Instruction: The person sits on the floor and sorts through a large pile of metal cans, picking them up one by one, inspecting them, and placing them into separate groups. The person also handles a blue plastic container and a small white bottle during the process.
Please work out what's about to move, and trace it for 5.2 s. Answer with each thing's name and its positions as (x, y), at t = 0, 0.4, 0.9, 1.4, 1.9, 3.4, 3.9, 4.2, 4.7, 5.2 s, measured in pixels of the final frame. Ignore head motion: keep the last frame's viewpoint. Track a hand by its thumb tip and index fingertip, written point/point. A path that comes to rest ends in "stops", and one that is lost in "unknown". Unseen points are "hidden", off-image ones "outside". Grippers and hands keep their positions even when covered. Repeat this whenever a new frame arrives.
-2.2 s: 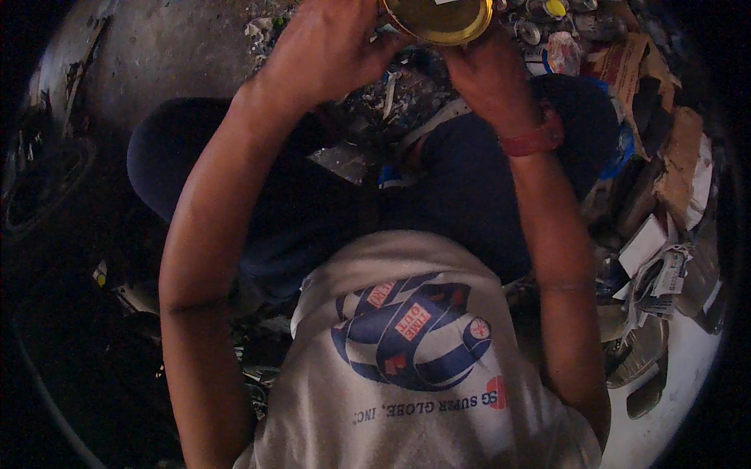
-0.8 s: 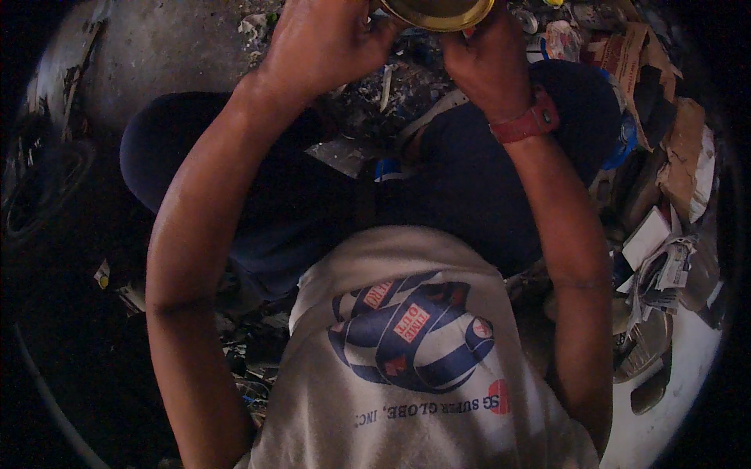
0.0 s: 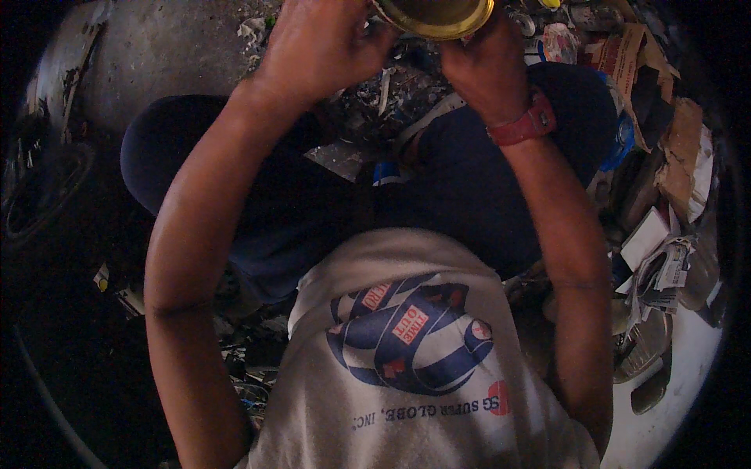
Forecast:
gold-rimmed paint can: (434, 14) (436, 10) (436, 10) (437, 11) (438, 5) (453, 13) (459, 13) (459, 13) (443, 10) (441, 15)
left hand: (381, 24)/outside (377, 18)/outside (376, 16)/outside (369, 22)/outside (386, 16)/outside (388, 13)/outside (388, 6)/outside (386, 6)/outside (390, 12)/outside (387, 15)/outside
right hand: (427, 16)/outside (418, 10)/outside (418, 8)/outside (418, 12)/outside (437, 22)/outside (430, 9)/outside outside (433, 6)/outside (425, 7)/outside (416, 5)/outside

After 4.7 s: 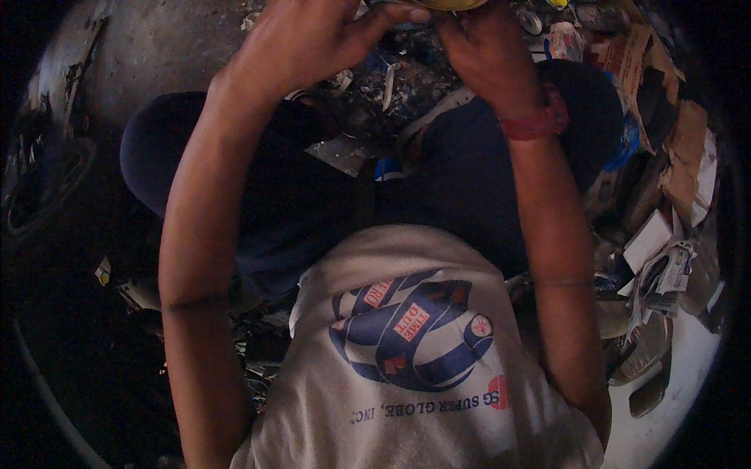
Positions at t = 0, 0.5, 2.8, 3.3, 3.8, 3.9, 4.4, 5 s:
gold-rimmed paint can: (448, 5) (446, 9) outside (444, 2) (462, 5) (462, 5) (453, 5) (438, 4)

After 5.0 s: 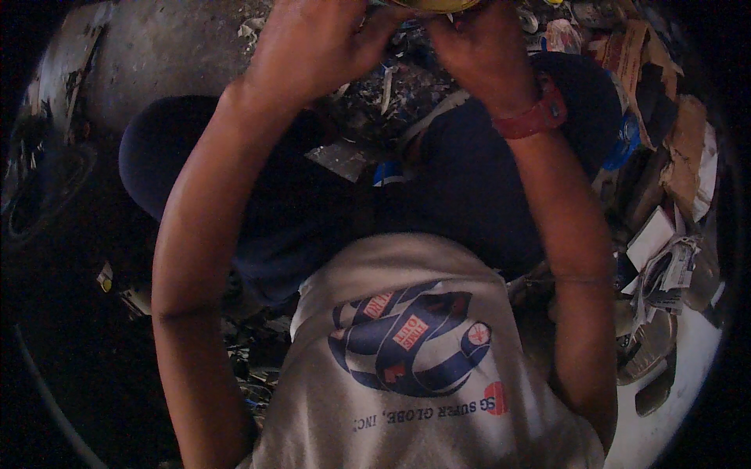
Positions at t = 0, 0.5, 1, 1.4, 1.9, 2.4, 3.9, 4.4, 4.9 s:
gold-rimmed paint can: (434, 5) (439, 8) (446, 7) (447, 6) (436, 9) outside (276, 17) stops
thin stirring stick: hidden hidden hidden hidden hidden hidden (404, 13) (416, 30) (400, 45)
left hand: (383, 9)/outside (386, 8)/outside (381, 11)/outside (378, 8)/outside (384, 9)/outside (443, 7)/outside (260, 8)/(224, 20) (185, 5)/(168, 5) outside

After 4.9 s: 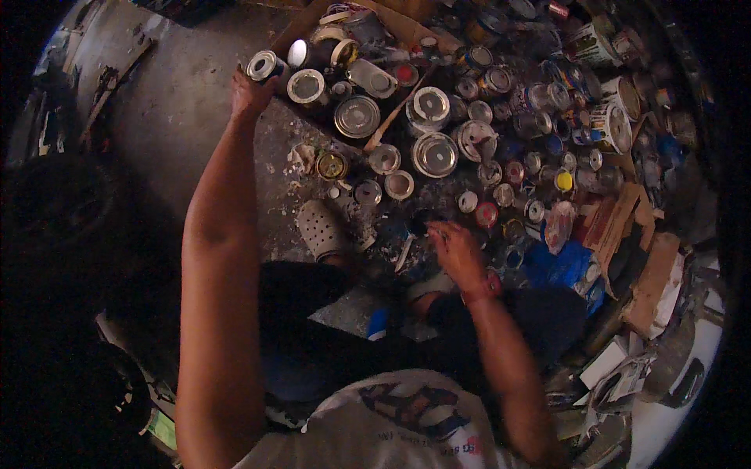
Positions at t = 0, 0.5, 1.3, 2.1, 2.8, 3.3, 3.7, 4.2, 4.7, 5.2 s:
tall blue and white can: (266, 68) (265, 66) (229, 68) (447, 289) (457, 243) (443, 241) (443, 242) (442, 244) (436, 240) (436, 240)
left hand: (279, 79)/(240, 64) (285, 73)/(241, 54) (286, 82)/(182, 75) (450, 313)/(429, 190) (321, 253)/(260, 81) (221, 211)/(208, 77) (196, 355)/(157, 181) (188, 332)/(148, 167) (200, 219)/(187, 102) (191, 281)/(181, 120)
right hand: (435, 233)/(433, 225) (436, 232)/(433, 222) (442, 215)/(441, 211) (436, 316)/(481, 249) (469, 277)/(480, 231) (457, 262)/(463, 229) (456, 264)/(462, 228) (455, 264)/(461, 232) (452, 266)/(457, 232) (452, 264)/(454, 227)

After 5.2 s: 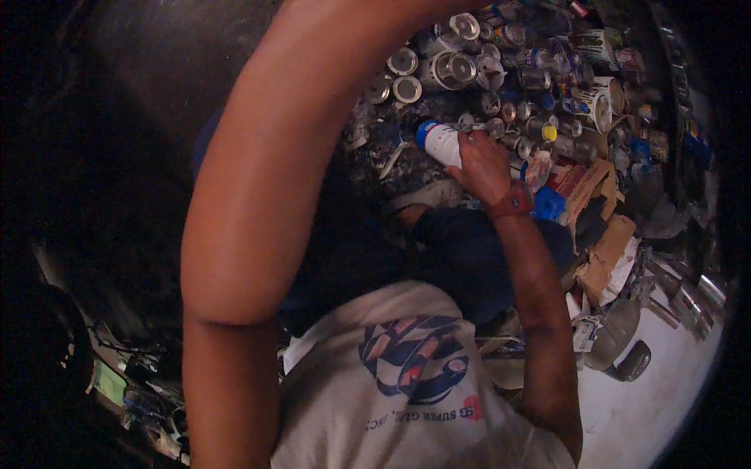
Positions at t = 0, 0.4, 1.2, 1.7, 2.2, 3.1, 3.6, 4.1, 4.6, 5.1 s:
tall blue and white can: (444, 143) (452, 145) (444, 162) (451, 157) (469, 154) outside outside outside stops
thin stirring stick: hidden hidden hidden hidden hidden (470, 122) (470, 122) (462, 123) (451, 133) (441, 137)
right hand: (455, 169)/(463, 133) (464, 173)/(480, 136) (442, 188)/(468, 164) (439, 185)/(468, 163) (452, 175)/(477, 157) (519, 116)/(536, 103) (509, 116)/(523, 103) (455, 123)/(455, 121) (443, 132)/(439, 127) (444, 137)/(440, 134)

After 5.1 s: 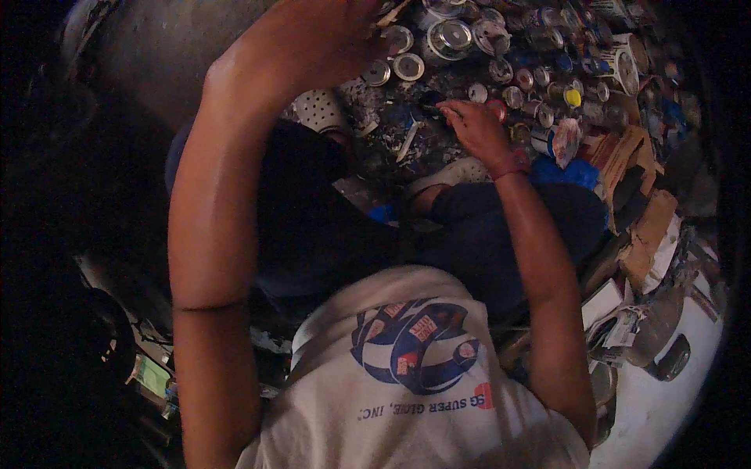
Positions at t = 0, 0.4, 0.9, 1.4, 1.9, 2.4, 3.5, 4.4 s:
left hand: (381, 34)/outside (386, 40)/outside (393, 40)/outside (389, 35)/outside (393, 39)/outside (387, 38)/outside (377, 53)/(414, 6) (383, 70)/(416, 27)
right hand: (448, 109)/(446, 107) (447, 105)/(446, 105) (444, 106)/(444, 102) (445, 105)/(444, 104) (448, 106)/(445, 103) (447, 106)/(446, 102) (436, 94)/(440, 89) (542, 177)/(556, 170)

